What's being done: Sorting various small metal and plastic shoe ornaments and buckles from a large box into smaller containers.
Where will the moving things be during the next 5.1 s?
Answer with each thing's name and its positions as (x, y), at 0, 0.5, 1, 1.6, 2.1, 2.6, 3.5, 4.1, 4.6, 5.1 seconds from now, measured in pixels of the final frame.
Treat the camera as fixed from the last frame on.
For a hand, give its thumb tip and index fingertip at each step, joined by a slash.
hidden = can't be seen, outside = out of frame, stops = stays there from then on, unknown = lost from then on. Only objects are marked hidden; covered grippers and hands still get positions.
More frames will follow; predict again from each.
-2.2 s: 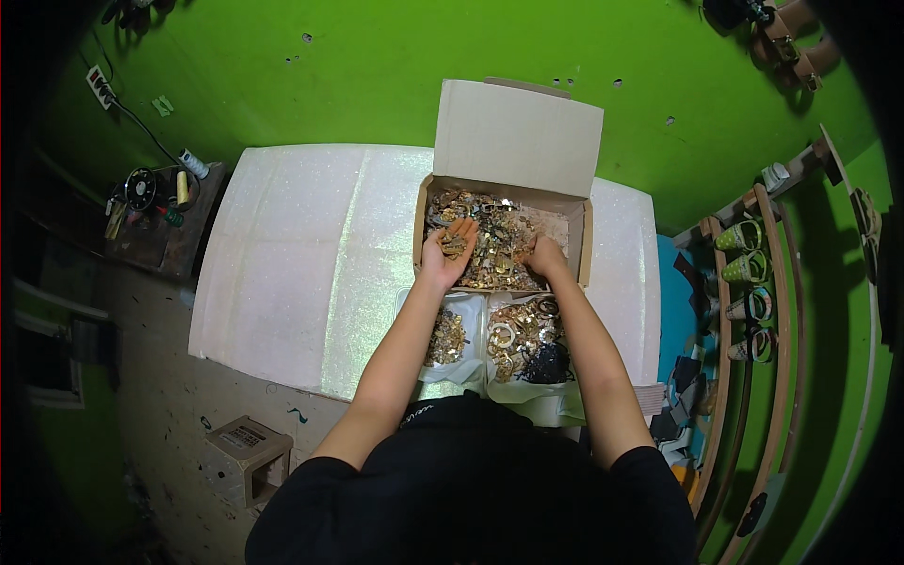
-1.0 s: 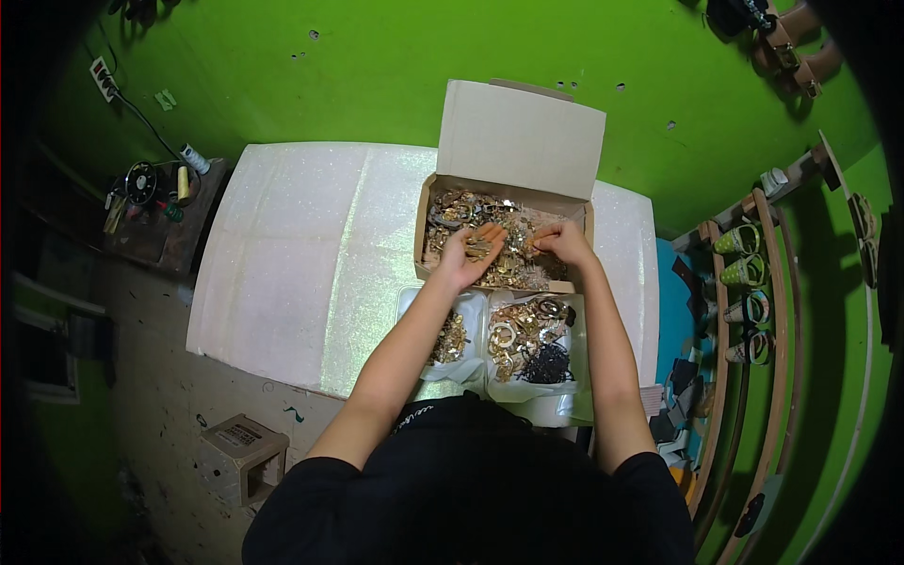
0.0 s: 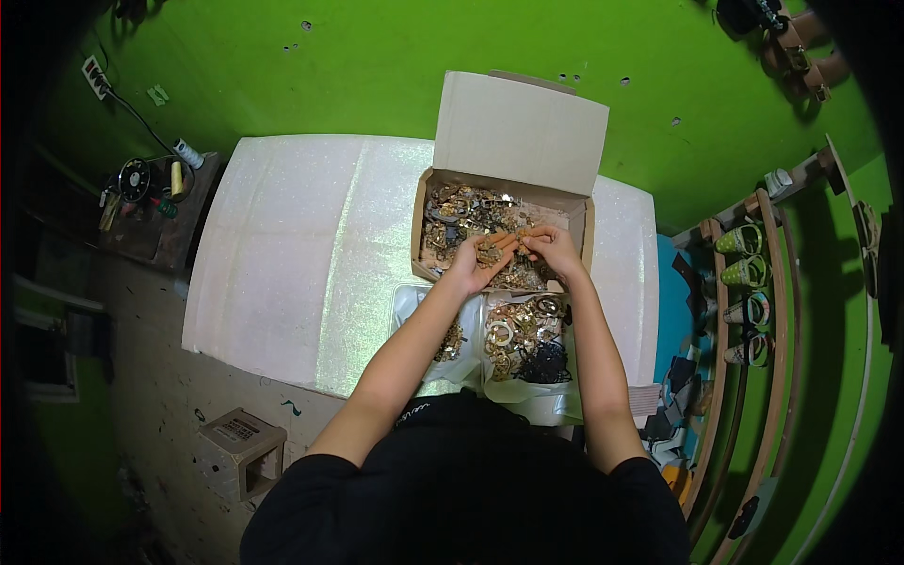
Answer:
handful of small gold ornaments: (487, 254) (487, 253) (481, 251) (479, 249) hidden hidden (482, 254) (478, 251) (474, 247) (469, 246)
silver rhinestone flower ornament: hidden hidden hidden hidden hidden hidden (484, 205) (511, 227) (507, 218) (520, 221)
silver rhinestone butterfly ornament: hidden hidden hidden hidden hidden hidden (481, 209) (507, 229) (496, 215) (489, 218)
left hand: (484, 234)/(506, 232) (482, 234)/(505, 231) (478, 233)/(499, 228) (474, 230)/(494, 224) (469, 233)/(488, 229) (465, 240)/(485, 231) (478, 236)/(496, 230) (475, 230)/(491, 226) (470, 226)/(485, 226) (464, 224)/(478, 227)
right hand: (525, 240)/(526, 235) (523, 246)/(526, 234) (542, 230)/(544, 224) (562, 212)/(569, 199) (439, 252)/(438, 245) (437, 266)/(435, 258) (498, 207)/(496, 195) (526, 235)/(516, 217) (501, 230)/(511, 207) (532, 215)/(511, 214)

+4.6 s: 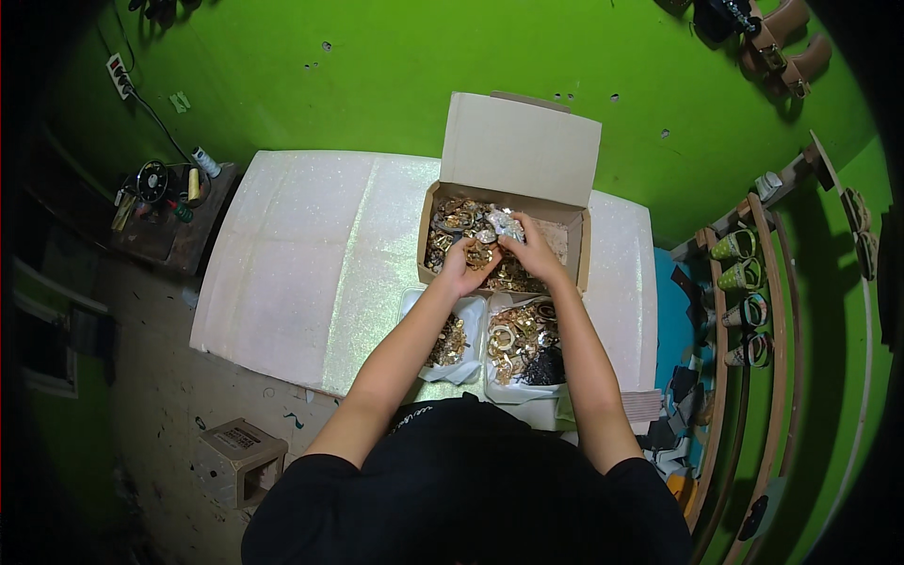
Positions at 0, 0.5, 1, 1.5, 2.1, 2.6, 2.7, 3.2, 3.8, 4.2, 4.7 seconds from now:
silver rhinestone flower ornament: (508, 226) (520, 230) (528, 235) (548, 245) (567, 323) (553, 328) (555, 328) (553, 321) (551, 313) stops
silver rhinestone butterfly ornament: (499, 225) (492, 228) (492, 231) (490, 232) (488, 229) (488, 227) (490, 227) (493, 231) (516, 255) (530, 269) (533, 262)
right hand: (502, 237)/(512, 217) (532, 224)/(512, 225) (540, 229)/(513, 228) (555, 246)/(547, 239) (572, 323)/(576, 322) (569, 325)/(571, 318) (572, 326)/(575, 319) (518, 238)/(522, 242) (535, 273)/(541, 263) (534, 280)/(541, 273) (539, 265)/(556, 255)

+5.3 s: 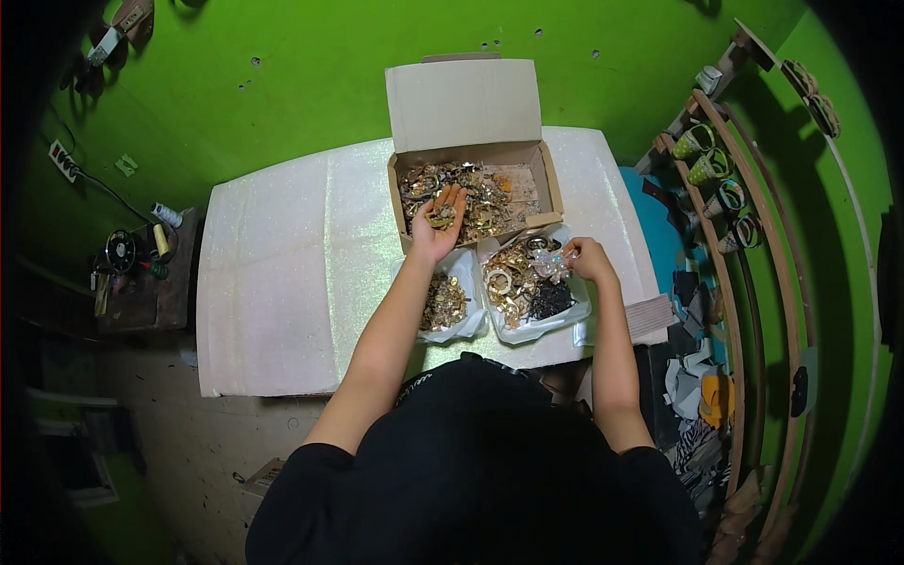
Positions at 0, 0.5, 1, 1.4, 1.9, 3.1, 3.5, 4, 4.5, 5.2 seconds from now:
small gold buckle: hidden hidden hidden hidden (457, 192) (499, 211) (506, 252) (512, 251) hidden hidden
right hand: (567, 263)/(567, 255) (564, 246)/(561, 243) (447, 231)/(446, 216) (447, 226)/(446, 213) (459, 190)/(459, 186) (502, 201)/(487, 207) (510, 242)/(501, 240) (517, 252)/(513, 244) (513, 279)/(510, 274) (500, 285)/(507, 286)

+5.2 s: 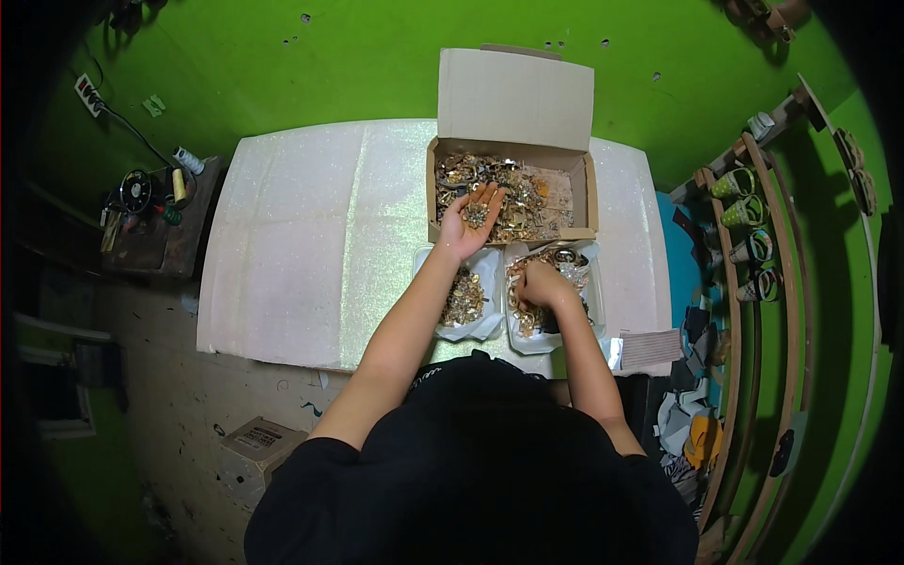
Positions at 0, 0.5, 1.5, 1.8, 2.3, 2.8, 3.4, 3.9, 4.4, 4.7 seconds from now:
handful of small gold ornaments: (475, 213) (474, 213) (473, 213) (474, 215) (474, 212) (475, 213) (472, 217) (475, 211) (458, 202) (458, 204)
left hand: (469, 194)/(482, 185) (470, 194)/(484, 183) (468, 194)/(483, 183) (469, 194)/(484, 184) (469, 194)/(484, 184) (469, 194)/(485, 183) (468, 195)/(482, 193) (470, 193)/(486, 188) (456, 182)/(475, 171) (453, 184)/(472, 172)
right hand: (520, 291)/(527, 293) (522, 319)/(528, 320) (518, 314)/(519, 310) (516, 304)/(517, 296) (532, 306)/(533, 302) (517, 260)/(518, 254) (482, 206)/(482, 200) (487, 194)/(487, 191) (479, 202)/(480, 205) (478, 262)/(478, 258)

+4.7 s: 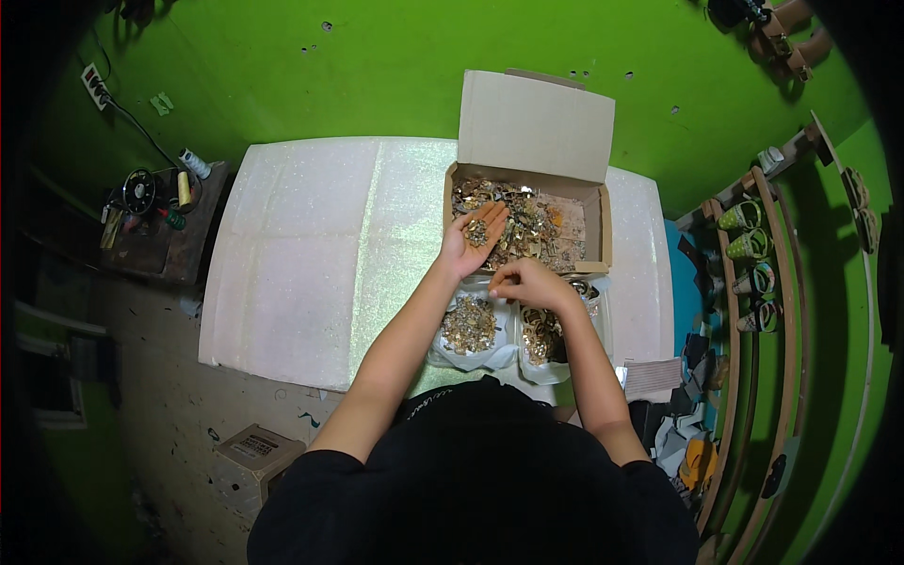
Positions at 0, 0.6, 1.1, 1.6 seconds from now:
right hand: (496, 295)/(496, 290) (494, 227)/(494, 221) (501, 218)/(501, 213) (495, 218)/(499, 214)

